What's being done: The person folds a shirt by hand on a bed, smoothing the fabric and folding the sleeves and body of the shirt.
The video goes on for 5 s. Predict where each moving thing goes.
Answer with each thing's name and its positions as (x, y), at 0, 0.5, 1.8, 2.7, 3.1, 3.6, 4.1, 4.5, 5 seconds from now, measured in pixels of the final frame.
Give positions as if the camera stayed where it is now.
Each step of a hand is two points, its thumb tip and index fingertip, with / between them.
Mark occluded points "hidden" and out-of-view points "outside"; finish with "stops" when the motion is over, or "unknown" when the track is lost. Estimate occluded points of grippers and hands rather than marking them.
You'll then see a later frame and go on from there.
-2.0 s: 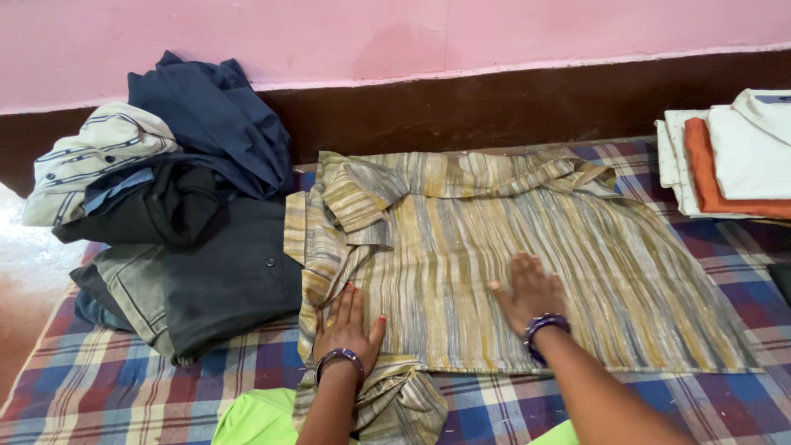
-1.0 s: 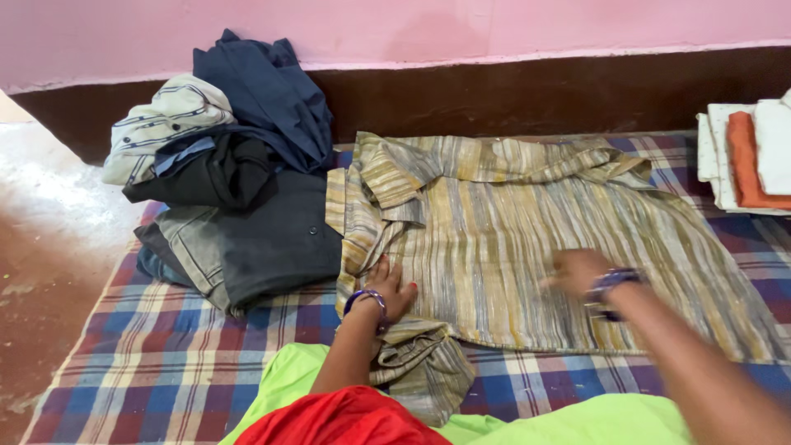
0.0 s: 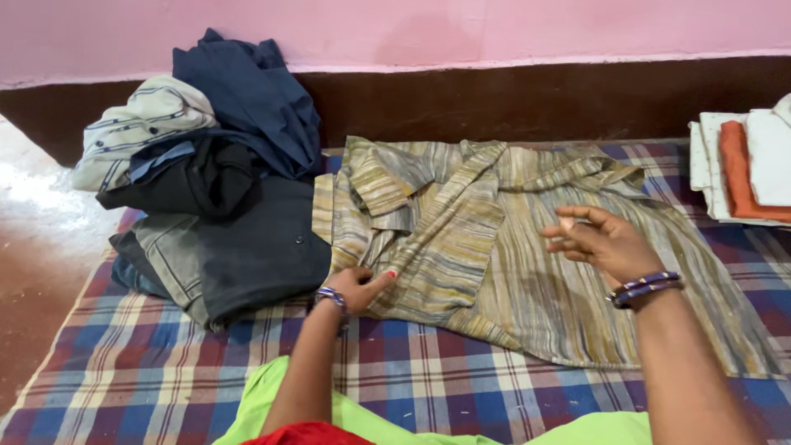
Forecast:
yellow and grey striped shirt: (519, 253) (515, 253) (496, 229) (493, 241) (507, 282) (507, 290) (530, 291) (532, 278) (533, 277)
left hand: (392, 279)/(366, 274) (436, 268)/(399, 243) (381, 235)/(357, 202) (442, 313)/(447, 306) (469, 359)/(461, 349) (444, 318)/(449, 316) (391, 288)/(370, 290) (385, 248)/(381, 237) (409, 268)/(398, 253)
right hand: (567, 224)/(559, 212) (711, 308)/(789, 330) (712, 271)/(765, 256) (728, 278)/(734, 271) (762, 339)/(784, 345) (764, 323)/(787, 317) (649, 310)/(675, 295) (672, 314)/(679, 307) (718, 308)/(724, 308)

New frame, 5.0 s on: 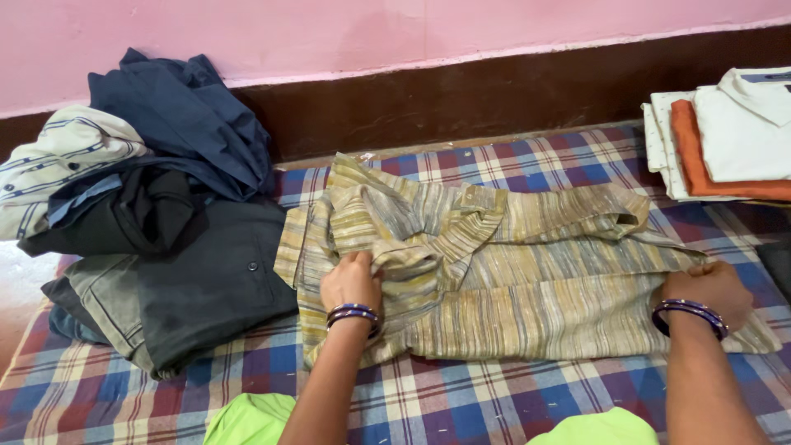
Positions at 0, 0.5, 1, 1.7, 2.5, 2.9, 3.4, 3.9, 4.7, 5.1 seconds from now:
yellow and grey striped shirt: (507, 272) (507, 273) (507, 273) (505, 272) (486, 272) (488, 278) (485, 274) (494, 275) (491, 278) (488, 274)
left hand: (380, 277)/(367, 263) (341, 305)/(326, 298) (333, 346)/(323, 307) (330, 340)/(315, 324) (495, 350)/(490, 330) (498, 362)/(487, 310) (496, 366)/(465, 297) (499, 365)/(466, 299) (434, 333)/(394, 310) (438, 339)/(386, 297)
right hand: (686, 282)/(692, 281) (644, 288)/(661, 283) (630, 290)/(654, 280) (627, 293)/(652, 281) (604, 296)/(629, 281) (643, 280)/(683, 273) (684, 290)/(735, 283) (637, 291)/(681, 277) (615, 278)/(642, 277) (481, 204)/(473, 213)

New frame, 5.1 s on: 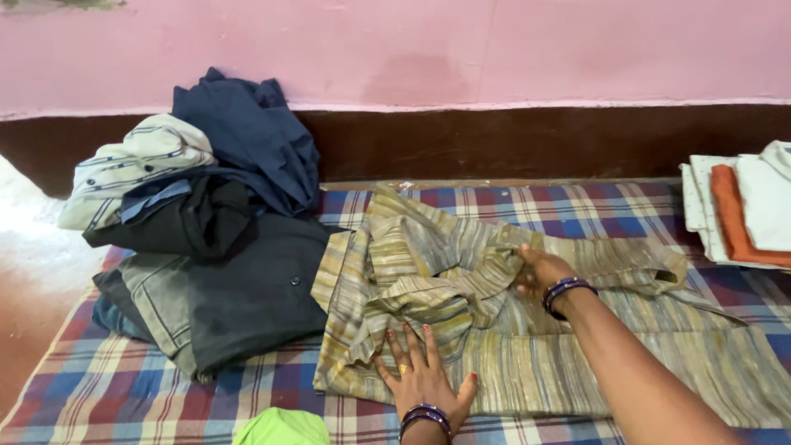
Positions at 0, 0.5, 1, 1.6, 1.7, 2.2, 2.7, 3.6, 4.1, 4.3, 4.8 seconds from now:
yellow and grey striped shirt: (525, 315) (536, 319) (535, 324) (541, 326) (538, 324) (536, 325) (542, 317) (539, 318) (539, 317) (537, 317) (520, 326)
left hand: (474, 376)/(423, 326) (470, 380)/(440, 342) (432, 353)/(425, 345) (408, 354)/(394, 343) (406, 356)/(392, 344) (399, 384)/(394, 381) (397, 397)/(391, 392) (471, 403)/(426, 325) (470, 401)/(421, 323) (473, 402)/(419, 321) (431, 350)/(376, 319)
right hand: (522, 244)/(511, 253) (700, 239)/(674, 238) (642, 324)/(637, 315) (688, 315)/(680, 314) (690, 318)/(685, 318) (691, 352)/(708, 363) (719, 363)/(760, 369) (575, 370)/(583, 309) (474, 385)/(464, 312) (477, 381)/(475, 302) (489, 375)/(492, 298)

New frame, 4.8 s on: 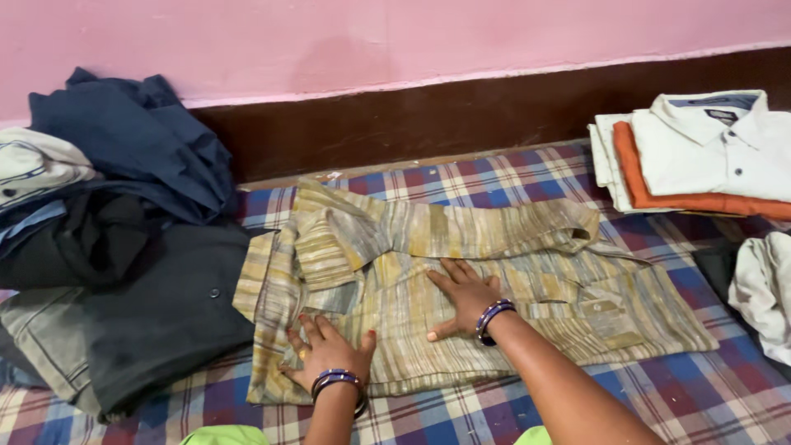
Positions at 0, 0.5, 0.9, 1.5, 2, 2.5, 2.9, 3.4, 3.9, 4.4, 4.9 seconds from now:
left hand: (374, 332)/(315, 310) (435, 346)/(415, 304) (434, 353)/(412, 306) (445, 362)/(409, 304) (444, 367)/(409, 304) (444, 373)/(404, 306) (448, 370)/(405, 302) (406, 331)/(374, 297) (313, 325)/(294, 294) (255, 316)/(243, 305) (316, 291)/(311, 280)
right hand: (433, 346)/(430, 271) (440, 353)/(418, 283) (458, 337)/(446, 274) (568, 294)/(595, 283) (559, 300)/(588, 259) (448, 383)/(401, 308) (456, 373)/(411, 286) (449, 355)/(433, 269) (450, 360)/(430, 271) unknown

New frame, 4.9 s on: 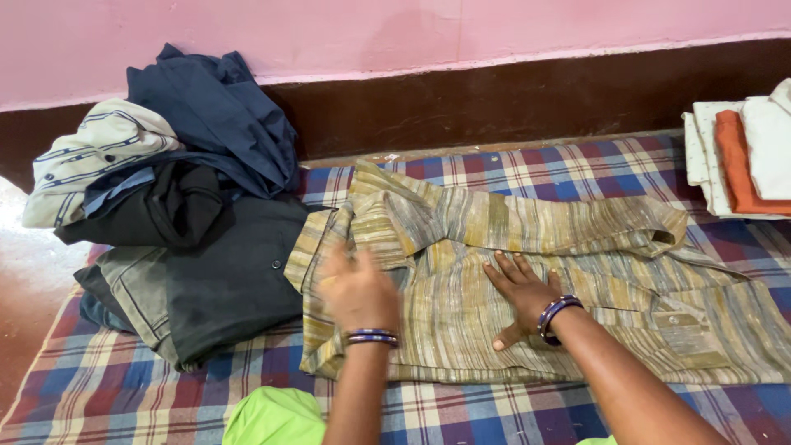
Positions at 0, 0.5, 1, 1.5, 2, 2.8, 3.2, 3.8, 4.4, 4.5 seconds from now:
yellow and grey striped shirt: (522, 284) (517, 284) (514, 286) (492, 293) (491, 292) (513, 295) (512, 291) (509, 294) (514, 288) (514, 287)
left hand: (371, 272)/(366, 260) (486, 345)/(468, 294) (487, 348)/(461, 291) (482, 350)/(457, 294) (483, 350)/(459, 295) (482, 350)/(457, 295) (483, 353)/(458, 295) (388, 272)/(385, 238) (376, 173)/(379, 162) (377, 163)/(380, 154)
right hand: (500, 356)/(485, 264) (499, 359)/(475, 266) (508, 372)/(474, 280) (535, 361)/(538, 296) (590, 348)/(612, 299) (581, 332)/(607, 289) (491, 280)/(502, 265) (633, 238)/(694, 205) (619, 211)/(637, 173) (609, 208)/(636, 180)

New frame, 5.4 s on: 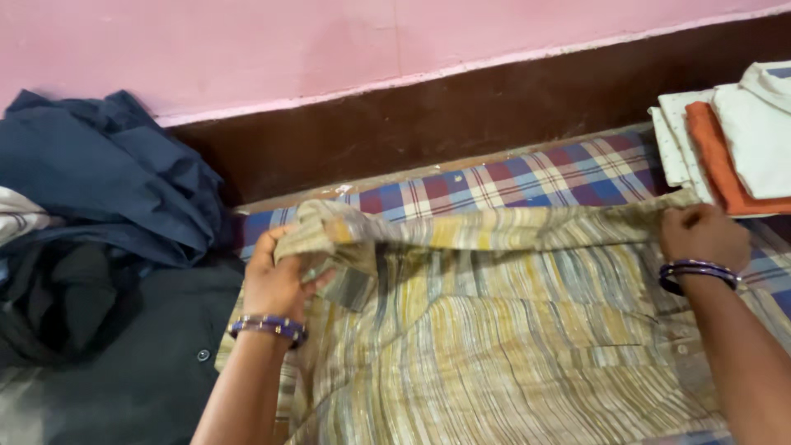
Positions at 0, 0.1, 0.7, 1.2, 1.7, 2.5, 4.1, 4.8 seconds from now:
yellow and grey striped shirt: (501, 328) (494, 331) (505, 340) (509, 341) (510, 339) (501, 348) (512, 367) (498, 326)
left hand: (304, 253)/(300, 225) (303, 275)/(298, 245) (250, 313)/(284, 268) (322, 274)/(303, 274) (311, 273)/(316, 227) (272, 315)/(259, 268) (248, 304)/(237, 264) (285, 271)/(271, 235)
right hand: (671, 215)/(684, 220) (668, 207)/(694, 194) (629, 280)/(632, 257) (650, 260)/(644, 240) (634, 259)/(639, 224) (751, 325)/(722, 291) outside (556, 265)/(558, 246)

